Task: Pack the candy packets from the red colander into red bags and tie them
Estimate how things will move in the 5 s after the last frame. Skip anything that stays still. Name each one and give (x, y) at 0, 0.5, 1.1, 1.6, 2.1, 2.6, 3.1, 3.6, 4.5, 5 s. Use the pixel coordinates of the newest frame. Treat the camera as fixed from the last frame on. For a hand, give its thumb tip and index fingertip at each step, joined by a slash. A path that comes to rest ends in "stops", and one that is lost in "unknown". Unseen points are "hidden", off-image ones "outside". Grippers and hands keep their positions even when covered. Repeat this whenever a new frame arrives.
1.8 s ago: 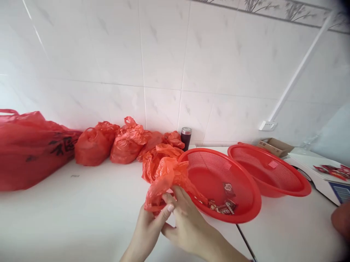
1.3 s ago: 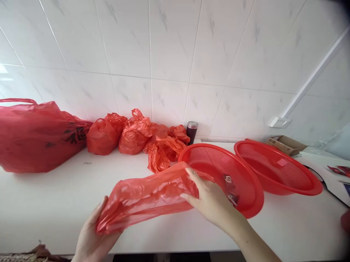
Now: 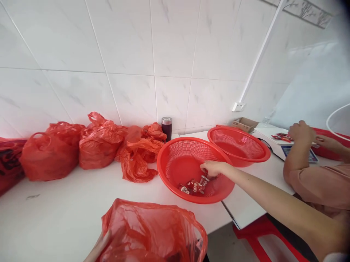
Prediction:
red plastic bag: (146, 243) (155, 241) (149, 235) (153, 234) (151, 235) (151, 242) (150, 239) (153, 238) (146, 238) (140, 224)
pair of dark red candy packets: (205, 179) (158, 220) (151, 231) (151, 231) (151, 231) (151, 231) (151, 231) (151, 231) (151, 231) hidden
red candy packet: hidden (192, 189) (195, 187) (196, 185) (190, 155) (130, 240) (130, 240) (130, 240) hidden hidden
bunch of red and white candy packets: (186, 189) (186, 189) (186, 189) (186, 189) (186, 189) (184, 186) (182, 185) (162, 191) (138, 239) hidden
right hand: (210, 179)/(205, 175) (153, 223)/(154, 214) (163, 200)/(153, 200) (204, 190)/(197, 186) (188, 167)/(187, 161) (158, 204)/(150, 197) (183, 188)/(179, 185) (164, 195)/(162, 183) (164, 220)/(157, 199) (176, 222)/(162, 207)

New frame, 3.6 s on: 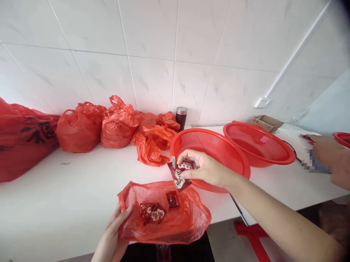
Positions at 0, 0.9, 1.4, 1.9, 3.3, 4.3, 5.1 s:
red plastic bag: (164, 214) (156, 212) (153, 201) hidden (134, 220) (130, 233) (140, 210)
bunch of red and white candy packets: (180, 173) (151, 212) hidden hidden hidden hidden hidden
right hand: (181, 178)/(179, 167) (175, 200)/(170, 182) (190, 204)/(177, 189) (202, 154)/(199, 156) (150, 154)/(143, 160) (135, 171)/(132, 179) (152, 154)/(153, 157)

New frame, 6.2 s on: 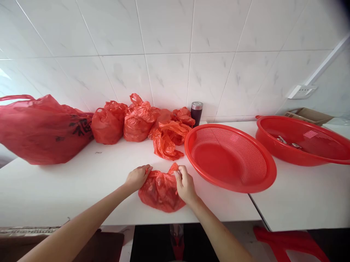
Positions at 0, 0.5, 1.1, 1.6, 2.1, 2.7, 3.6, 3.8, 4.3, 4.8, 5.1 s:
red plastic bag: (162, 191) (154, 186) (146, 168) (64, 173) (52, 183) stops
red plastic bag: (165, 146) (165, 146) (165, 146) (165, 146) (165, 146) (170, 147) (173, 170) (180, 167) (181, 188) (178, 187) (173, 176)
left hand: (151, 167)/(150, 173) (135, 158)/(132, 165) (139, 164)/(141, 163) (53, 167)/(52, 169) (134, 158)/(132, 150) (163, 149)/(161, 149) (135, 168)/(131, 169) (134, 166)/(128, 162) (163, 181)/(167, 173) (166, 181)/(160, 194) (129, 162)/(130, 167)
right hand: (177, 172)/(175, 173) (173, 186)/(171, 188) (184, 178)/(183, 180) (179, 181)/(179, 184) (178, 186)/(177, 187) (197, 181)/(197, 174) (208, 170)/(206, 171) (204, 169)/(205, 174) (217, 168)/(213, 166) (183, 182)/(176, 172) (191, 181)/(189, 173)

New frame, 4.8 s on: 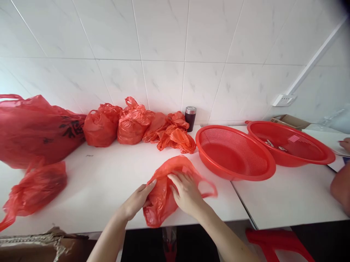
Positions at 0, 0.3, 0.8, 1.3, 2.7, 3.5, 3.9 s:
red plastic bag: (170, 189) (166, 179) (168, 181) (174, 183) (164, 163) (173, 165) (171, 167)
left hand: (158, 183)/(152, 197) (121, 165)/(123, 170) (150, 180)/(155, 179) (145, 189)/(162, 180) (152, 164)/(156, 159) (164, 159)/(168, 155) (165, 159)/(169, 156)
right hand: (175, 185)/(168, 175) (183, 184)/(182, 176) (188, 185)/(180, 178) (185, 186)/(176, 184) (170, 154)/(162, 146) (174, 145)/(171, 147) (177, 149)/(180, 140)

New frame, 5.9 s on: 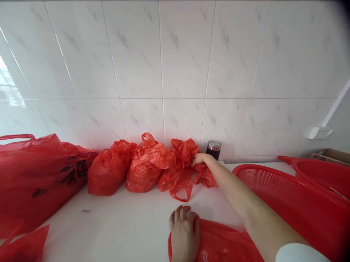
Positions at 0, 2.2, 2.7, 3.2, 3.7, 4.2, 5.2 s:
red plastic bag: (216, 242) (204, 244) (204, 244) (204, 244) (211, 248) outside (227, 259)
crumpled red plastic bag: (187, 154) (203, 165) stops
red plastic bag: hidden hidden outside outside outside (273, 178) (176, 145)

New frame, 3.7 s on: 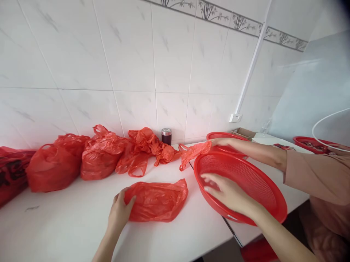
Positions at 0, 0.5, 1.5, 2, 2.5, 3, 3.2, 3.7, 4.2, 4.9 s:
red plastic bag: (156, 200) (161, 207) (165, 202) (165, 205) (166, 214) (170, 211) (171, 210) (171, 216) stops
red plastic bag: (194, 152) (197, 149) (127, 135) (132, 133) stops
dark red candy packet: hidden hidden hidden hidden (203, 170) (185, 166) (174, 173) (160, 205) stops
left hand: (133, 195)/(130, 189) (130, 199)/(132, 195) (130, 198)/(135, 193) (137, 196)/(138, 184) (138, 201)/(141, 188) stops
right hand: (206, 184)/(200, 175) (175, 145)/(177, 143) (115, 128)/(112, 129) (211, 185)/(207, 174) (199, 168)/(200, 168) (188, 163)/(183, 159) (176, 175)/(172, 168) (187, 166)/(182, 163) unknown

